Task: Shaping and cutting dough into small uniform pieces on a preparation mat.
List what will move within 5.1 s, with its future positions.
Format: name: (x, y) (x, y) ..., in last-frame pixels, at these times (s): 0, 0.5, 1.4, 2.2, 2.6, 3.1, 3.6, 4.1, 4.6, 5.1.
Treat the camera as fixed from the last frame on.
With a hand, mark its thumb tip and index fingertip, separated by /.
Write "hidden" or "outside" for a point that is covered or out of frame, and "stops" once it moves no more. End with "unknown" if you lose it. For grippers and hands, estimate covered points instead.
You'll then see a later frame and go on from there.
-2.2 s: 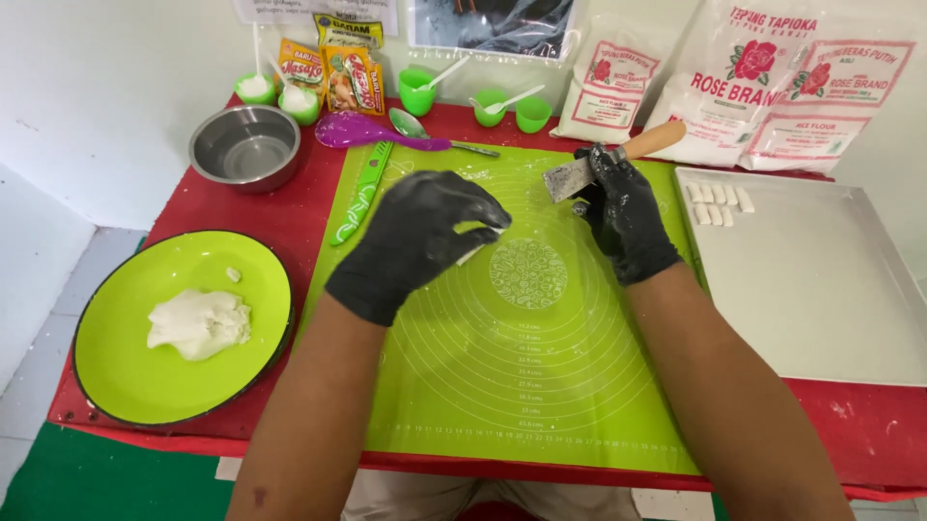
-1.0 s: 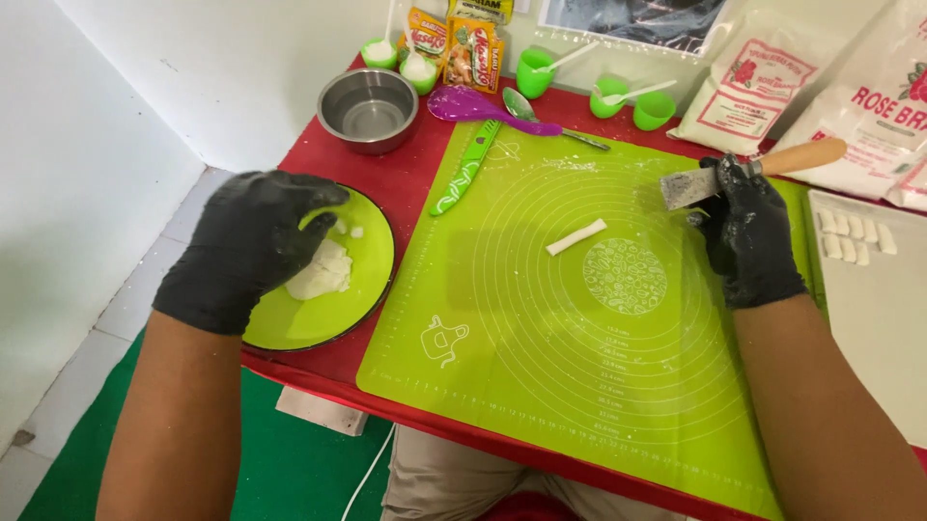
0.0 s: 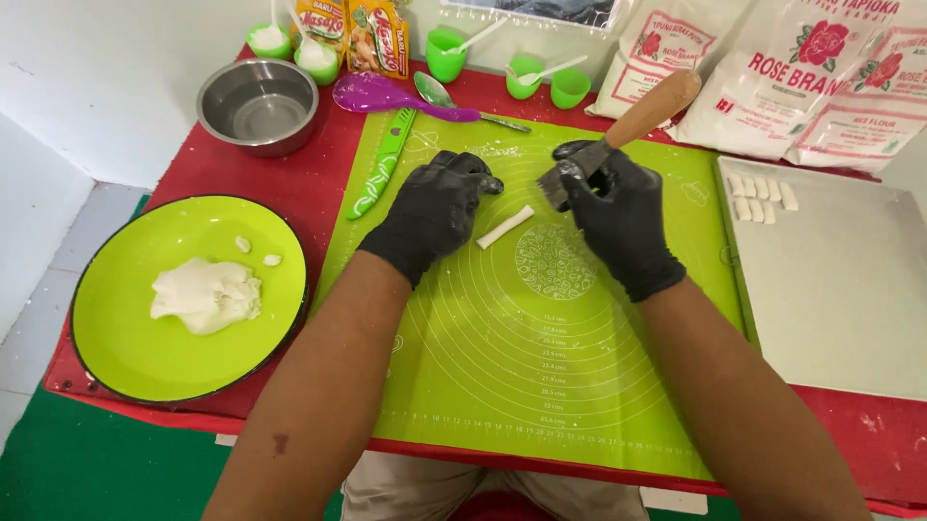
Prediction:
metal scraper with wooden handle: (607, 143) (545, 184) (527, 186) (584, 157) (552, 170) (568, 161) (560, 166) (581, 159) (613, 147) (605, 148)
right hand: (554, 164)/(565, 167) (507, 189)/(518, 209) (504, 199)/(512, 212) (548, 170)/(556, 190) (520, 181)/(530, 197) (534, 173)/(544, 192) (526, 178)/(537, 197) (540, 168)/(547, 183) (572, 163)/(577, 178) (574, 159)/(576, 168)

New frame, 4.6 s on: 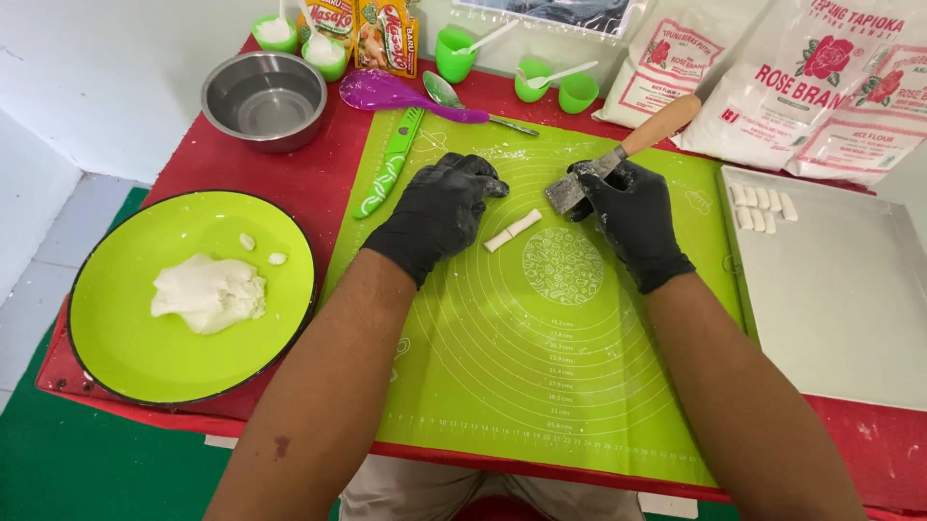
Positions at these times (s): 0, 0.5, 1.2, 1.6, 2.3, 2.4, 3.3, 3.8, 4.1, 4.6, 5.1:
metal scraper with wooden handle: (621, 152) (614, 153) (606, 158) (582, 168) (550, 189) (549, 189) (533, 191) (552, 175) (557, 175) (542, 189) (529, 190)
right hand: (581, 167)/(584, 182) (582, 163)/(583, 173) (566, 177)/(569, 186) (546, 186)/(554, 191) (518, 202)/(529, 218) (517, 204)/(528, 219) (513, 206)/(523, 224) (524, 196)/(532, 210) (528, 191)/(534, 204) (520, 203)/(527, 221) (513, 205)/(523, 222)

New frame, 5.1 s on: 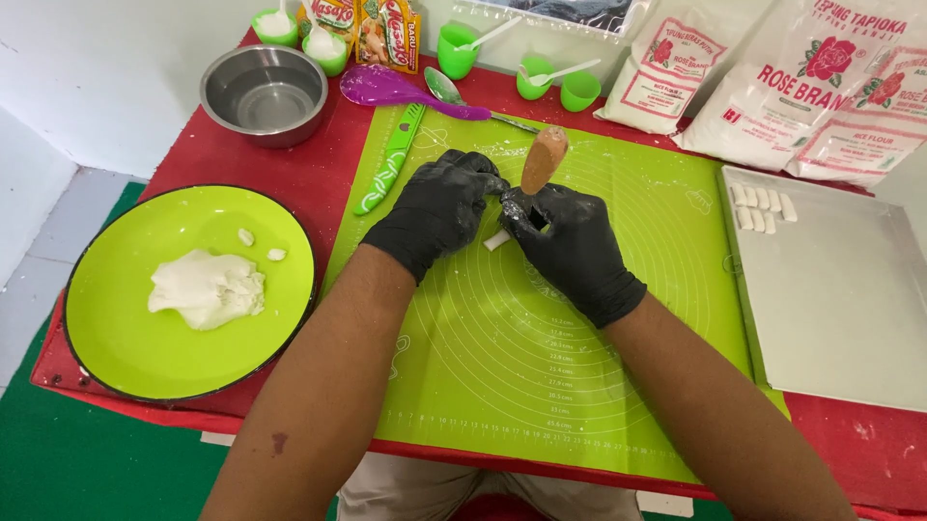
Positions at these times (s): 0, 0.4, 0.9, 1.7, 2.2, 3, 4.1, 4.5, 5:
metal scraper with wooden handle: (530, 188) (547, 177) (557, 177) (571, 173) (567, 178) (601, 173) (570, 200) (565, 203) (558, 207)
left hand: (486, 199)/(506, 192) (485, 199)/(504, 193) (495, 173)/(496, 161) (503, 180)/(502, 196) (505, 175)/(500, 199) (508, 174)/(505, 199) (510, 170)/(509, 198) stops
right hand: (515, 204)/(524, 221) (523, 193)/(525, 206) (526, 189)/(526, 197) (532, 184)/(537, 193) (539, 193)/(546, 211) (593, 164)/(596, 151) (572, 187)/(573, 179) (568, 192)/(571, 187) (564, 196)/(564, 193)

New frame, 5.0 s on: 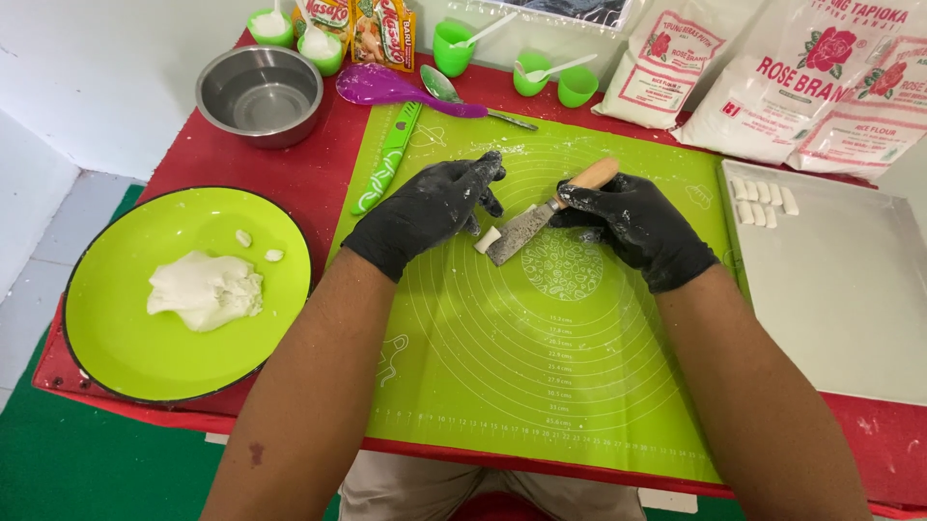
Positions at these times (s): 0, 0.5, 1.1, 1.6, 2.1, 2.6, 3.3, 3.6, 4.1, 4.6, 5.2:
metal scraper with wooden handle: (556, 204) (572, 187) (584, 140) (621, 229) (819, 256) (839, 284) (831, 271) (826, 272) (812, 279) (841, 311) (862, 255)
short white dough piece: (488, 239) (501, 214) (497, 116) (557, 171) (812, 207) (829, 245) (814, 232) (808, 232) (791, 235) (786, 240) (786, 240)
left hand: (507, 163)/(508, 195) (492, 136)/(503, 150) (547, 156)/(532, 123) (591, 229)/(584, 190) (557, 218)/(566, 141) (532, 195)/(546, 129) (533, 194)/(546, 127) (532, 197)/(545, 127) (539, 196)/(546, 126) (539, 194)/(547, 126) (529, 196)/(540, 128)
right hand: (562, 193)/(562, 189) (586, 186)/(579, 176) (614, 182)/(608, 138) (619, 251)/(627, 176) (818, 273)/(824, 232) (841, 305)/(837, 266) (831, 287)/(823, 245) (819, 286)/(819, 242) (803, 290)/(806, 243) (831, 311)/(799, 267) (799, 266)/(833, 251)

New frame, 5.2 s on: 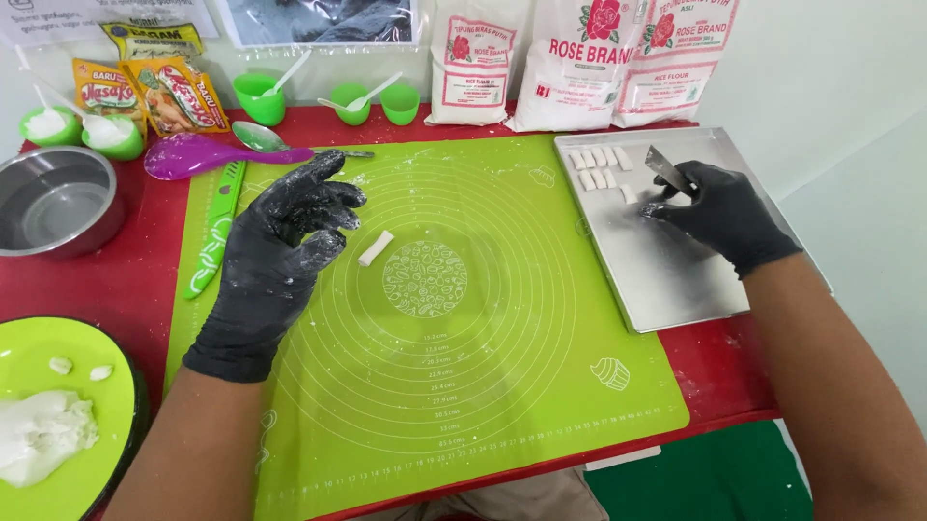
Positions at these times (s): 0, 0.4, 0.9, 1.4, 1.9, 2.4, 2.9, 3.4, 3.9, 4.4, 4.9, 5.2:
metal scraper with wooden handle: (691, 188) (676, 193) (675, 188) (667, 184) (663, 177) (672, 174) (673, 185) (672, 194) (673, 194) (693, 158) (436, 208) (391, 136)
left hand: (346, 231)/(336, 162) (349, 236)/(339, 162) (349, 238)/(339, 164) (349, 237)/(338, 163) (348, 236)/(337, 163) (348, 239)/(336, 164) (346, 239)/(337, 163) (349, 239)/(336, 164) (348, 240)/(335, 163) (317, 200)/(329, 163) (360, 236)/(369, 220) (326, 201)/(322, 184)
right hand: (648, 212)/(669, 191) (640, 210)/(646, 188) (641, 201)/(653, 193) (639, 192)/(652, 190) (638, 182)/(665, 195) (645, 179)/(670, 193) (651, 190)/(651, 187) (645, 198)/(651, 198) (646, 198)/(646, 189) (664, 174)/(662, 149) (419, 237)/(400, 200) (417, 153)/(411, 123)

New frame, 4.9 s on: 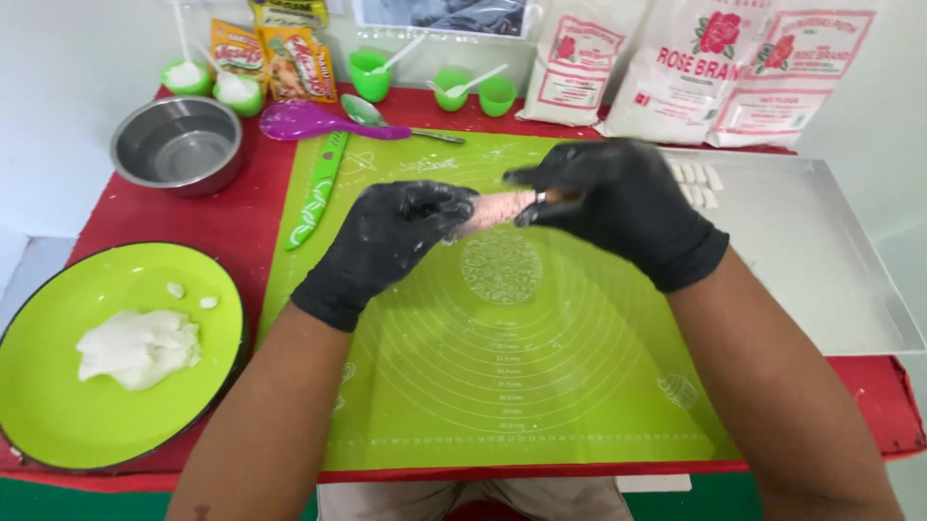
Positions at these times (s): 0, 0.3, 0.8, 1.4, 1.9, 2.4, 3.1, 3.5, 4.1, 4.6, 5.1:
metal scraper with wooden handle: (539, 197) (511, 123) (547, 149) (524, 163) (525, 163) (521, 166) (521, 163) (522, 162) (517, 168) stops
left hand: (461, 214)/(470, 200) (435, 177)/(434, 160) (437, 224)/(445, 195) (446, 241)/(445, 202) (451, 243)/(444, 204) (449, 242)/(449, 202) (452, 243)/(447, 205) (450, 244)/(448, 205) (452, 243)/(449, 202) (448, 227)/(447, 194) (445, 246)/(449, 195)
right hand: (518, 223)/(509, 184) (536, 141)/(532, 113) (521, 163)/(523, 163) (495, 182)/(500, 187) (497, 180)/(501, 187) (495, 186)/(501, 192) (496, 182)/(502, 187) (494, 183)/(501, 189) (493, 189)/(499, 195) stops

